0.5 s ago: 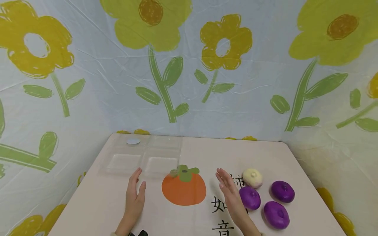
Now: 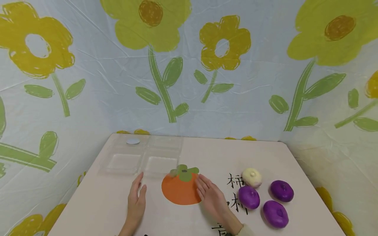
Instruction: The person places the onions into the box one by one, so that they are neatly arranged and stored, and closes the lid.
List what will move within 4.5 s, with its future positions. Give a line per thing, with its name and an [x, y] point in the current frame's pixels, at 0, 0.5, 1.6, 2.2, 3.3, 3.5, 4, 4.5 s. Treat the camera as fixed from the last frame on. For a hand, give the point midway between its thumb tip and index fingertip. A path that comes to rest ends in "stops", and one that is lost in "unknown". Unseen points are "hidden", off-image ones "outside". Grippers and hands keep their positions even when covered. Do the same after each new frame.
clear plastic clamshell box: [162, 157] [162, 157] [163, 157] [177, 157] [191, 158] [192, 158] [193, 161] [193, 170]
left hand: [144, 181] [142, 177] [144, 172] [156, 174] [174, 174] [175, 174] [177, 176] [175, 183]
right hand: [205, 178] [196, 175] [185, 168] [197, 171] [216, 176] [216, 176] [215, 180] [215, 184]

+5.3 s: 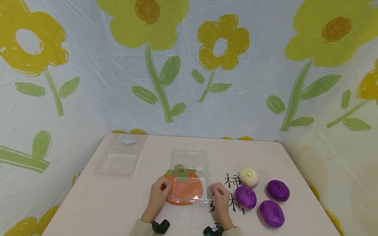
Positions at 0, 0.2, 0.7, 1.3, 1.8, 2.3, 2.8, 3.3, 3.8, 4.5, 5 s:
right hand: [213, 191] [212, 190] [213, 191] [213, 190] [223, 182] [254, 178] [250, 184] [245, 189] [238, 196] stops

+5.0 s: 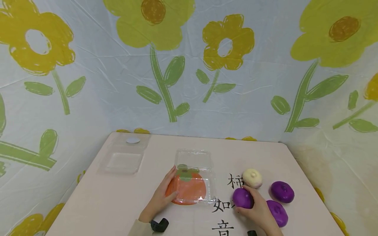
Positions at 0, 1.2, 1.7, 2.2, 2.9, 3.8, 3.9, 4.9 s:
purple onion: [243, 199] [233, 184] [221, 182] [208, 180] [192, 185] [186, 184] stops
right hand: [241, 197] [231, 183] [219, 180] [205, 180] [189, 185] [184, 183] [184, 184] [187, 185]

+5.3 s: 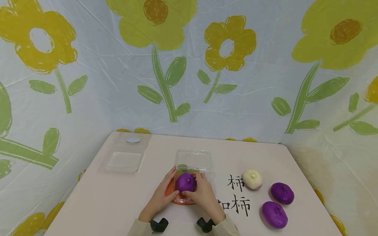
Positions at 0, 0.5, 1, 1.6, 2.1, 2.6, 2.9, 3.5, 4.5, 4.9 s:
white onion: [252, 180] [252, 180] [252, 180] [252, 180] [253, 178] [252, 178] [251, 178] [252, 178] [252, 171] [247, 169]
right hand: [187, 185] [196, 177] [217, 169] [247, 164] [253, 170] [254, 176] [254, 176] [254, 176] [253, 169] [247, 167]

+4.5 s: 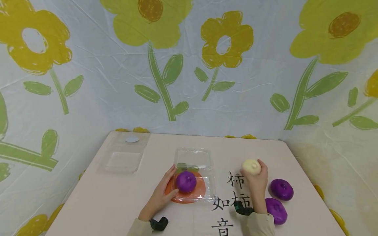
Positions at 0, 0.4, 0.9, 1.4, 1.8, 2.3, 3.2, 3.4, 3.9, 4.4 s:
white onion: [251, 168] [246, 167] [235, 168] [222, 174] [213, 179] [206, 184] [204, 188] stops
right hand: [253, 166] [246, 164] [235, 168] [220, 173] [212, 179] [205, 184] [202, 182] [204, 180] [207, 182] [214, 176]

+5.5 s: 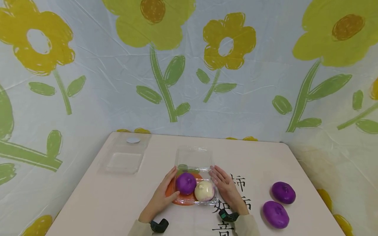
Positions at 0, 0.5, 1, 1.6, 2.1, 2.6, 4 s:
clear plastic clamshell box: [195, 177] [196, 175] [196, 184] stops
left hand: [179, 182] [179, 182] [179, 182] [176, 182] [174, 178] [175, 180] [178, 203]
right hand: [216, 174] [216, 174] [216, 174] [215, 176] [215, 175] [219, 180] [214, 206]

